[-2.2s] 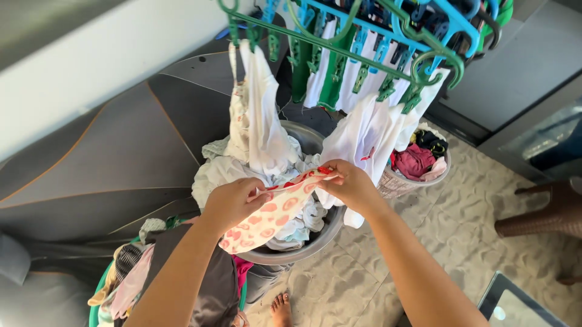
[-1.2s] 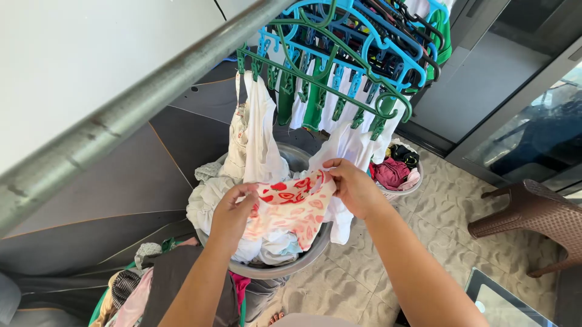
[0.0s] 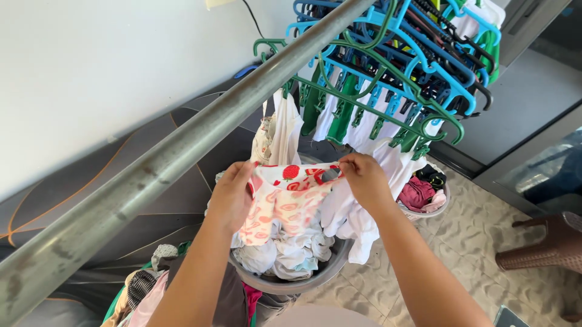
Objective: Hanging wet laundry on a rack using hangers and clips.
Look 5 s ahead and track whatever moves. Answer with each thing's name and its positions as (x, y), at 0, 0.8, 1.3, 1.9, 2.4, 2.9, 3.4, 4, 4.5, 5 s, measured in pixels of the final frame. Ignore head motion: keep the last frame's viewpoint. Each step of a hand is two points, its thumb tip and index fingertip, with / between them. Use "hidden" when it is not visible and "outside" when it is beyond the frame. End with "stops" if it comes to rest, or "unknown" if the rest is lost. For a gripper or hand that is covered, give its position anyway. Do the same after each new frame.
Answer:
white underwear with red fruit print: (284, 198) (303, 178) (302, 185) (296, 174) (276, 178) (267, 176) (267, 178) (311, 150) stops
white short-sleeved crop top: hidden hidden hidden (302, 240) (302, 240) (295, 236) (297, 223) (300, 196) (320, 212) (388, 211)
green clip hanger: (355, 91) (353, 72) (357, 87) (361, 93) stops
left hand: (248, 166)/(253, 170) (297, 134)/(299, 134) (298, 128)/(297, 127) (289, 186)/(287, 175) (242, 224)/(238, 225) (221, 226)/(222, 230) (216, 216)/(222, 219) (339, 246)/(313, 218) (274, 189)/(272, 170) (296, 194)/(288, 177)
right hand: (342, 166)/(341, 163) (303, 103)/(298, 100) (307, 112)/(301, 104) (326, 164)/(321, 153) (315, 270)/(314, 263) (295, 276)/(289, 269) (312, 193)/(313, 191) (335, 156)/(330, 154) (410, 153)/(401, 151) (463, 178)/(459, 164)

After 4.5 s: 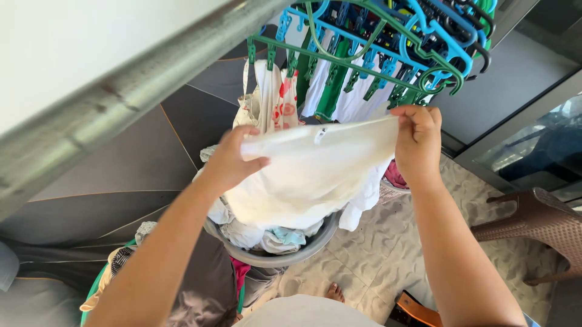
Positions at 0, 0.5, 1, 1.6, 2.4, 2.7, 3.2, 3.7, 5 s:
white short-sleeved crop top: (309, 173) (380, 168) (484, 153) (533, 155) (540, 158) (525, 154) (487, 161) (485, 207) (469, 211)
black plastic hanger: hidden hidden hidden hidden outside outside outside (500, 219) (392, 130)
left hand: (262, 157)/(260, 138) (285, 161)/(276, 144) (354, 97)/(374, 89) (440, 117)/(459, 100) (416, 123)/(428, 105) (407, 124)/(416, 112) (399, 137)/(406, 131) (405, 171)/(419, 166) (385, 138)/(358, 129)
right hand: (403, 118)/(394, 116) (454, 143)/(451, 128) (569, 147)/(555, 135) (528, 11)/(516, 13) outside (552, 16)/(551, 6) outside (555, 253)/(570, 252) (505, 208)/(502, 199)

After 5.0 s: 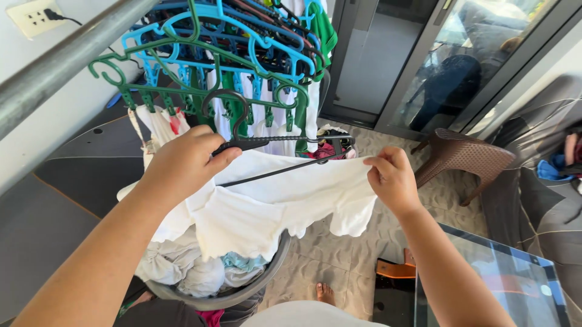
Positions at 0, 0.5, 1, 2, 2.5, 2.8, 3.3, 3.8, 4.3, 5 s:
white short-sleeved crop top: (268, 202) (319, 173) (326, 152) (377, 136) (380, 124) (392, 111) (406, 82) (416, 42) (350, 18) (324, 7)
black plastic hanger: (244, 145) (317, 127) (335, 110) (381, 82) (401, 64) (412, 52) (426, 14) outside outside hidden
green and white shirt: (320, 41) (320, 41) (320, 41) (320, 41) (320, 41) (320, 41) (320, 41) (309, 45) (310, 57) (336, 6)
left hand: (238, 156)/(216, 156) (310, 132)/(289, 134) (332, 114)/(318, 111) (333, 92)/(316, 92) (347, 83)/(331, 86) (365, 68)/(348, 72) (379, 22)/(361, 19) outside (304, 2)/outside (353, 51)/(345, 46)
right hand: (375, 168)/(369, 162) (385, 131)/(371, 115) (395, 114)/(395, 101) (479, 94)/(468, 91) (453, 76)/(450, 64) (452, 62)/(451, 49) (467, 33)/(469, 25) outside outside (326, 0)/outside

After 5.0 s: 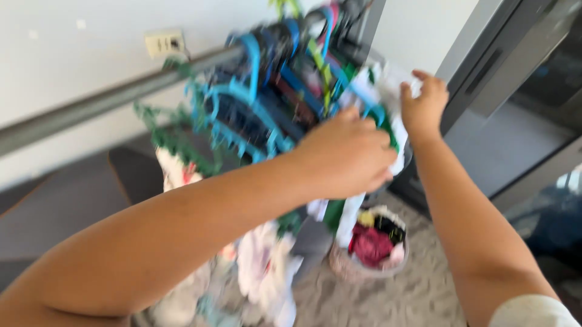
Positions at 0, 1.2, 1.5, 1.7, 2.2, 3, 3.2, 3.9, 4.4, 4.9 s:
white tank top with leopard trim: hidden (203, 321) (204, 317) (183, 298) (141, 256) (91, 293) (74, 304) outside outside outside
left hand: (380, 183)/(373, 170) (90, 292)/(98, 284) (79, 299)/(88, 293) (95, 299)/(103, 292) (159, 316)/(155, 264) (56, 246)/(107, 222) (34, 254)/(93, 228) (9, 255)/(40, 261) (44, 293)/(82, 251) (41, 280)/(65, 246)
right hand: (401, 89)/(412, 78) outside (215, 315)/(221, 317) (188, 286)/(194, 284) (126, 244)/(137, 222) (109, 320)/(119, 312) (109, 306)/(120, 298) (205, 284)/(212, 267) (226, 285)/(235, 260) (217, 295)/(225, 248)

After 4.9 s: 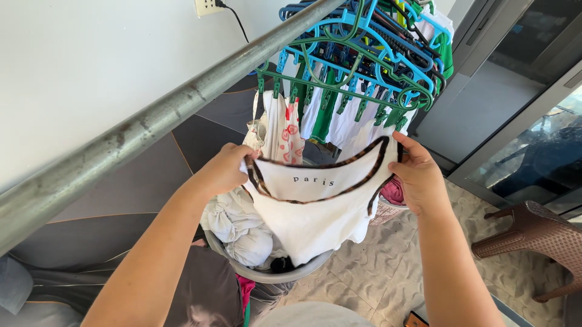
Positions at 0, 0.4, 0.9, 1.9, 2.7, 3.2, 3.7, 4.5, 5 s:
white tank top with leopard trim: (314, 200) (316, 200) (376, 200) (424, 189) (407, 191) (401, 185) (401, 192) (433, 192) (434, 185)
black plastic hanger: hidden hidden hidden hidden (396, 24) (443, 25) (576, 195) (545, 152) (581, 106)
left hand: (245, 178)/(256, 155) (244, 157)/(246, 150) (380, 174)/(392, 130) (435, 143)/(437, 138) (410, 143)/(416, 137) (406, 139)/(415, 136) (407, 144)/(414, 142) (497, 147)/(468, 139) (520, 105)/(485, 99)
right hand: (391, 165)/(392, 136) (409, 160)/(408, 146) (410, 145)/(395, 130) (413, 69)/(424, 41) (409, 46)/(418, 33) (469, 55)/(471, 45) outside (487, 212)/(496, 204) (476, 210)/(464, 206)

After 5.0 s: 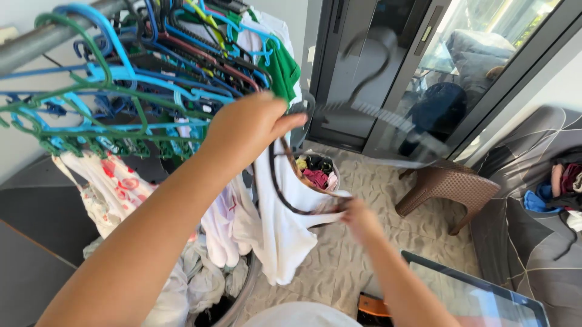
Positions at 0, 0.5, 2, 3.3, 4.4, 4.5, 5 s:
white tank top with leopard trim: (286, 209) (331, 189) (385, 90) (286, 55) hidden hidden hidden
black plastic hanger: (355, 109) (338, 135) (384, 10) outside hidden hidden hidden
left hand: (303, 121)/(270, 122) (305, 138)/(282, 141) (279, 9)/(275, 3) (270, 40)/(271, 36) (129, 299)/(132, 302) (134, 317)/(134, 324) outside/(154, 323)
right hand: (351, 201)/(343, 199) (419, 132)/(413, 121) (431, 31)/(435, 30) (279, 21)/(278, 18) (197, 259)/(201, 247) (189, 275)/(194, 262) (196, 286)/(200, 281)

